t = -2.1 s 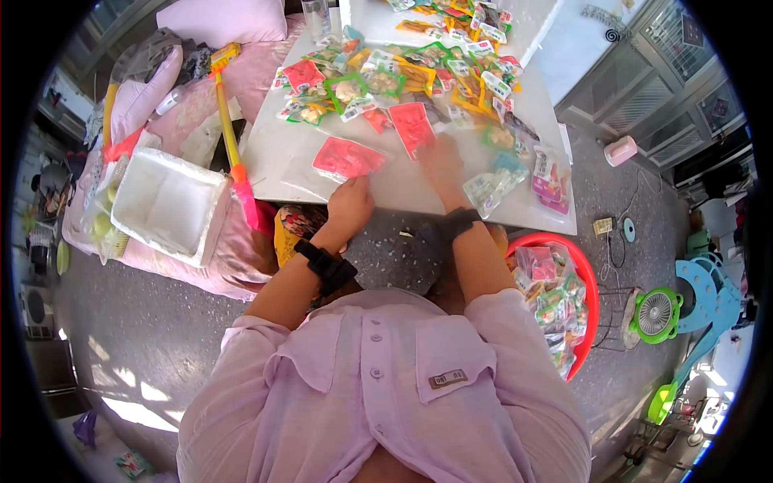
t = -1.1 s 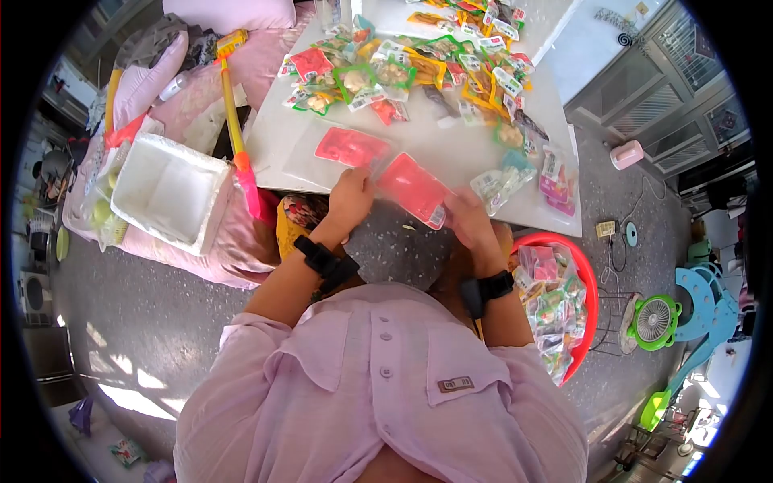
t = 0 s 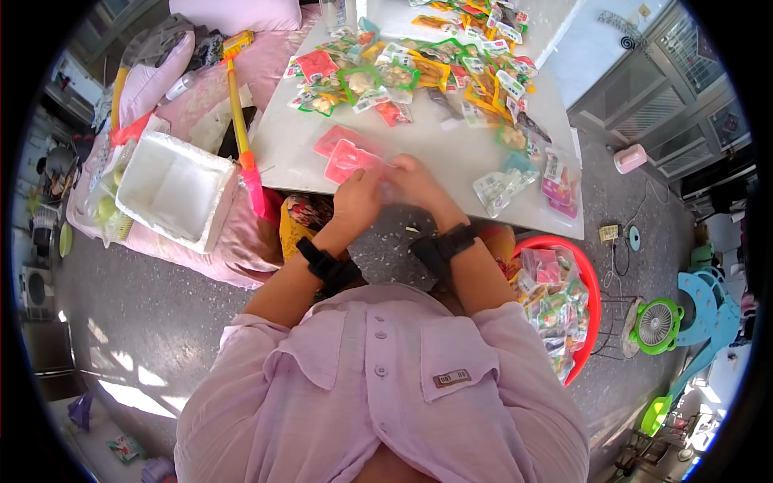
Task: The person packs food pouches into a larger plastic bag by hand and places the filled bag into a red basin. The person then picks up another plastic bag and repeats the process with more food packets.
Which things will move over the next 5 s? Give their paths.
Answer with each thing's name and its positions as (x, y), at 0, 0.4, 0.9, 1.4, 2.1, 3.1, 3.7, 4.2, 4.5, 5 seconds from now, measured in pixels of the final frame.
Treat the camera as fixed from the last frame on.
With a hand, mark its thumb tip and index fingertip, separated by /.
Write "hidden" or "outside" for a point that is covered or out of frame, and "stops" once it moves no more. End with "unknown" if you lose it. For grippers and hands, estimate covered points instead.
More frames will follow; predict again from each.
clear plastic bag: (343, 157) (342, 160) (339, 165) (337, 161) (327, 151) (330, 161) stops
red food pouch: (354, 164) (348, 169) (333, 173) (325, 168) stops
red food pouch: (393, 112) (393, 112) (393, 112) (393, 112) (388, 112) (402, 222) (416, 225) (420, 205) (416, 199) (396, 193)
left hand: (377, 183)/(377, 176) (380, 190)/(381, 186) (370, 201)/(369, 195) (368, 197)/(362, 171) (359, 189)/(358, 171) (411, 206)/(406, 194) (396, 188)/(397, 191) (388, 186)/(377, 175) (363, 191)/(358, 181) (363, 183)/(360, 180)
right hand: (389, 171)/(385, 170) (384, 173)/(379, 172) (370, 177)/(364, 172) (371, 180)/(365, 180) (402, 123)/(405, 119) (426, 194)/(427, 193) (426, 216)/(420, 199) (445, 209)/(438, 200) (438, 201)/(432, 194) (414, 186)/(401, 181)

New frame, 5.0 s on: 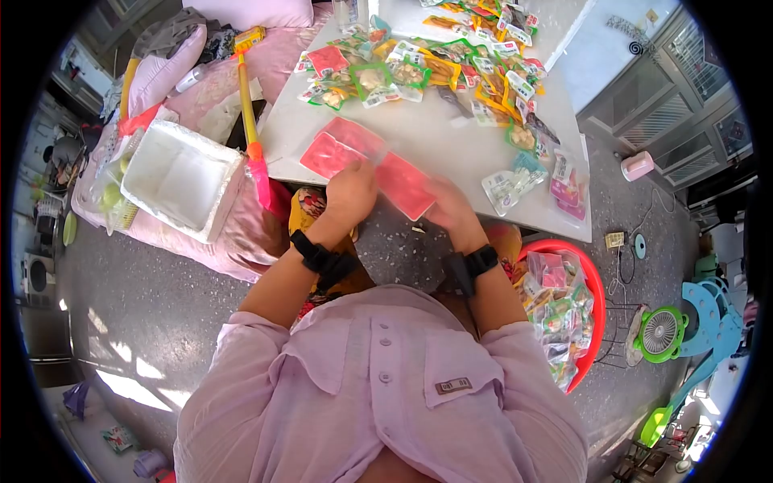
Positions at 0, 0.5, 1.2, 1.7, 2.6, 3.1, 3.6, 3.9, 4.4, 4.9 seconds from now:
clear plastic bag: (342, 152) (342, 152) (337, 149) (340, 149) (450, 255) (568, 301) (535, 321) stops
red food pouch: (405, 185) (364, 153) (342, 142) (344, 140) hidden hidden hidden hidden hidden hidden
left hand: (372, 175)/(368, 172) (370, 185)/(368, 181) (373, 187)/(375, 180) (352, 189)/(358, 175) (417, 232)/(422, 227) (374, 246)/(373, 243) (373, 246)/(374, 242) (372, 236)/(372, 232) (234, 182)/(229, 177) (201, 195)/(202, 199)
right hand: (423, 180)/(409, 175) (387, 168)/(381, 167) (373, 154)/(369, 150) (404, 166)/(404, 161) (460, 271)/(463, 264) (589, 308)/(588, 310) (536, 337)/(538, 335) (547, 286)/(549, 282) (487, 243)/(492, 234) (487, 243)/(491, 235)

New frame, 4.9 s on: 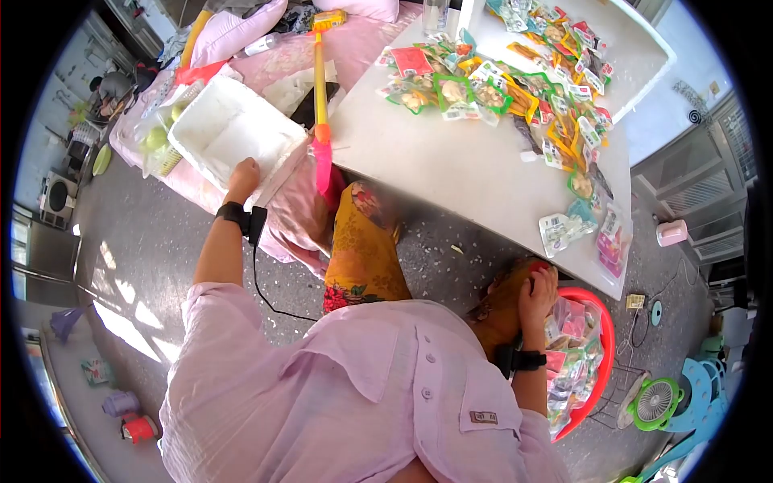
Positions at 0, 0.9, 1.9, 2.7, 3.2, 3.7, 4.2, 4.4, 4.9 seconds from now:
clear plastic bag: (239, 151) (445, 228) (426, 172) (427, 162) (432, 154) (429, 151) (431, 147) (432, 143) (422, 156)
yellow food pouch: hidden (564, 141) (564, 141) (564, 141) (564, 141) (564, 141) (570, 138) (570, 140) (539, 170)
left hand: (255, 163)/(254, 167) (427, 193)/(448, 191) (460, 198)/(453, 192) (441, 175)/(438, 172) (446, 177)/(447, 166) (450, 181)/(453, 172) (445, 179)/(450, 170) (444, 178)/(447, 173) (453, 187)/(451, 182)
right hand: (530, 280)/(536, 273) (494, 245)/(478, 231) (460, 182)/(459, 188) (471, 183)/(472, 186) (480, 177)/(480, 178) (554, 170)/(563, 159) (558, 164)/(560, 159) (553, 161)/(553, 157) (565, 179)/(564, 168)

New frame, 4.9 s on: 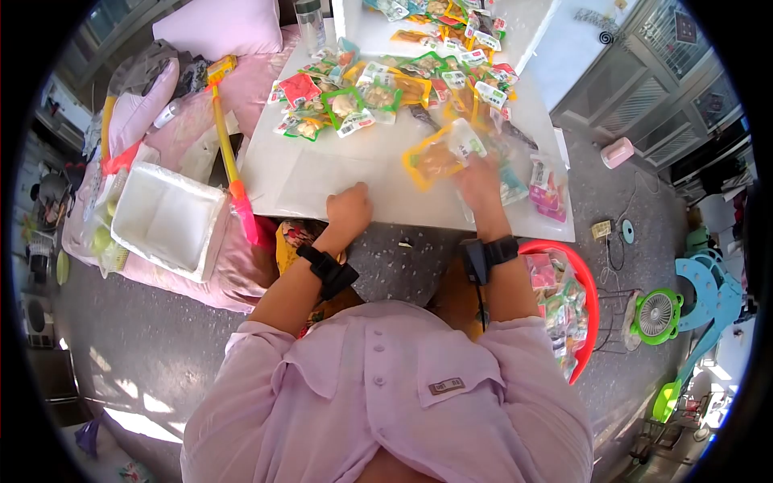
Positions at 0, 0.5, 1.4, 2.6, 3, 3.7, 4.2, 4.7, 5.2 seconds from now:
clear plastic bag: (326, 181) (330, 187) (339, 186) (343, 187) (341, 183) (343, 178) (336, 174) (337, 177) (336, 198)
yellow food pouch: (442, 153) (422, 167) (398, 210) (398, 205) (394, 202) (355, 175) (350, 169) (350, 172) (349, 191)
yellow food pouch: hidden (467, 111) (467, 111) (467, 111) (467, 111) (467, 111) (461, 105) (452, 110) (385, 190)
left hand: (364, 199)/(361, 195) (369, 196)/(366, 187) (374, 202)/(372, 192) (385, 204)/(389, 189) (383, 204)/(389, 189) (377, 204)/(379, 193) (376, 204)/(378, 194) (380, 205)/(378, 196) (393, 198)/(395, 182)
right hand: (469, 153)/(466, 143) (437, 180)/(433, 163) (407, 207)/(408, 195) (412, 187)/(408, 187) (431, 212)/(428, 206) (435, 155)/(436, 150) (480, 122)/(484, 112) (472, 125)/(471, 123) (416, 213)/(411, 209)

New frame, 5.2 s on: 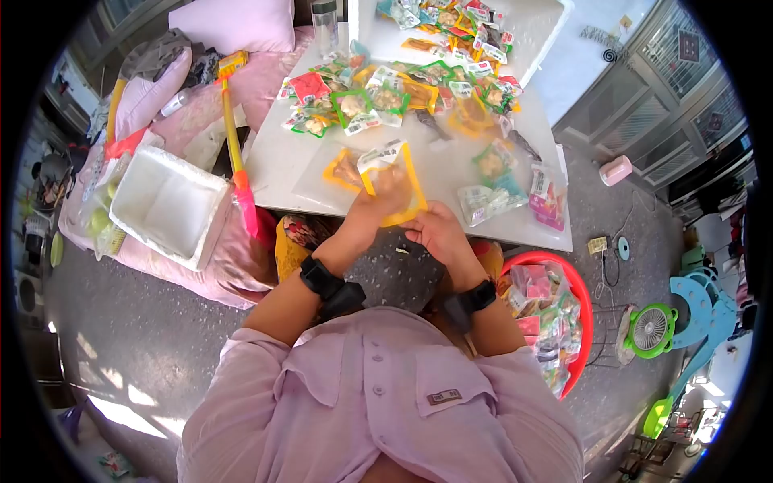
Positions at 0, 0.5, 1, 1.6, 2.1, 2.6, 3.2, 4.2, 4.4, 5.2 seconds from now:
clear plastic bag: (335, 176) (335, 176) (335, 176) (354, 184) (355, 187) (352, 188) (358, 192) stops
yellow food pouch: (348, 171) (348, 171) (348, 171) (366, 178) (362, 180) (365, 173) (371, 176) stops
yellow food pouch: (391, 184) (409, 262) (420, 255) (432, 211) (395, 193) (348, 193) stops
yellow food pouch: hidden hidden hidden hidden hidden hidden hidden (334, 110) (343, 138) (398, 214)
left hand: (398, 192)/(401, 178) (400, 274)/(414, 270) (401, 247)/(404, 237) (381, 204)/(377, 203) (393, 204)/(391, 201) (388, 215)/(382, 214) (326, 145)/(321, 137) (322, 105)/(323, 105) (327, 124)/(327, 124) (390, 229)/(400, 220)
right hand: (420, 211)/(415, 207) (443, 232)/(428, 222) (443, 242)/(440, 232) (453, 206)/(453, 198) (410, 194)/(411, 187) (395, 203)/(390, 206) (419, 195)/(418, 191) (419, 197)/(420, 191) (422, 196)/(422, 191) (426, 208)/(410, 208)

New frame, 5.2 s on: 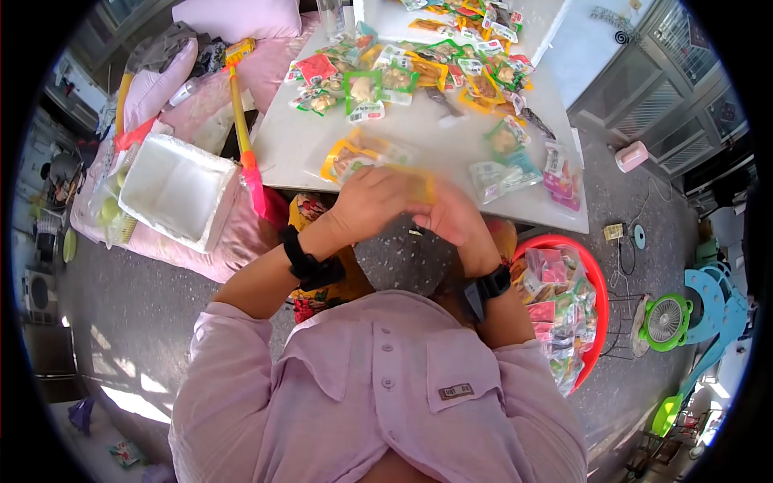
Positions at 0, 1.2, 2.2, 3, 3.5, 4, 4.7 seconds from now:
clear plastic bag: (365, 161) (366, 165) (366, 165) (363, 164) (362, 162) (370, 159) (410, 255)
yellow food pouch: (349, 164) (349, 167) (348, 167) (335, 171) (339, 170) hidden hidden
yellow food pouch: (405, 186) (448, 187) (435, 185) (380, 164) (368, 153) (376, 156) hidden
left hand: (397, 201)/(407, 191) (392, 194)/(387, 176) (385, 183)/(381, 182) (388, 192)/(391, 177) (388, 207)/(392, 188) (362, 183)/(365, 172) (402, 232)/(406, 230)
right hand: (435, 180)/(418, 180) (473, 192)/(470, 187) (461, 182)/(457, 180) (407, 172)/(403, 172) (426, 168)/(424, 161) (421, 160)/(420, 158) (442, 253)/(442, 248)

